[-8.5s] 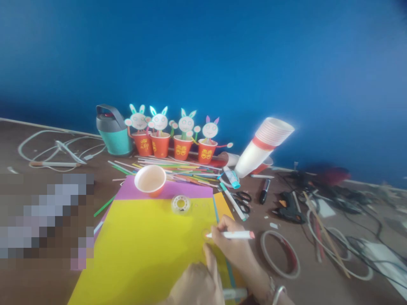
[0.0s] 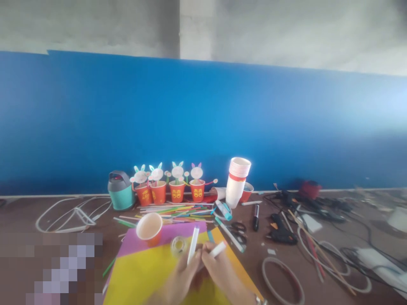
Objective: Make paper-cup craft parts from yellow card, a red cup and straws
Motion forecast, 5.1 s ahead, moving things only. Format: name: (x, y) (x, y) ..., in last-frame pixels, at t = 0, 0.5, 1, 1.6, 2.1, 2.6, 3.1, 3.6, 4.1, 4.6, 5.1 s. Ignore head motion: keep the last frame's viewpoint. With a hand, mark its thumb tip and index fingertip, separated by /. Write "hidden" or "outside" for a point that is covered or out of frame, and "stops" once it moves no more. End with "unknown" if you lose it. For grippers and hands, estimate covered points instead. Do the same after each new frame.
white marker with pink end: (217, 251) (216, 294) (224, 272) (224, 255) (222, 246) (220, 238) (219, 231) stops
white marker with purple end: (193, 246) (198, 255) (189, 245) (207, 265) (207, 263) (223, 294) stops
left hand: (199, 252)/(207, 251) (204, 266)/(205, 252) (196, 252)/(199, 264) (206, 271)/(210, 276) (203, 275)/(209, 272) (198, 291)/(207, 289) stops
right hand: (197, 250)/(205, 259) (198, 276)/(200, 289) (199, 257)/(206, 270) (206, 249)/(210, 261) unknown

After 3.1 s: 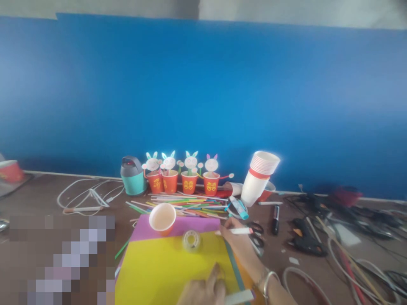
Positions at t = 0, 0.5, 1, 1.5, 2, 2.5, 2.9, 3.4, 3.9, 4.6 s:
white marker with pink end: (235, 231) (232, 231) (231, 232) (234, 232) (232, 231) (233, 232) (235, 231) (236, 230) (227, 231) (225, 232)
right hand: (220, 226)/(228, 233) (218, 226)/(225, 235) (217, 228)/(224, 235) (220, 227)/(226, 235) (219, 227)/(225, 235) (219, 232)/(225, 236) (222, 228)/(226, 236) (221, 223)/(223, 230) (213, 227)/(221, 235) (212, 228)/(219, 235)

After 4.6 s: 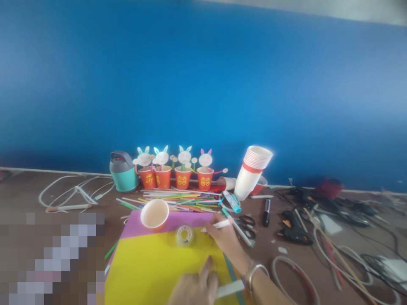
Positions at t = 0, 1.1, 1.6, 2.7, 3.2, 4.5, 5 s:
white marker with pink end: (218, 225) (217, 226) (218, 225) (233, 218) (227, 234) (224, 237) (224, 237)
left hand: (203, 282)/(210, 278) (203, 282)/(209, 279) (204, 282)/(209, 278) (203, 283)/(212, 272) (201, 281)/(212, 270) (206, 289)/(210, 285) (205, 290)/(211, 283)
right hand: (206, 223)/(212, 229) (203, 224)/(210, 230) (203, 222)/(210, 229) (219, 211)/(221, 219) (211, 227)/(217, 237) (210, 232)/(216, 240) (210, 232)/(216, 239)

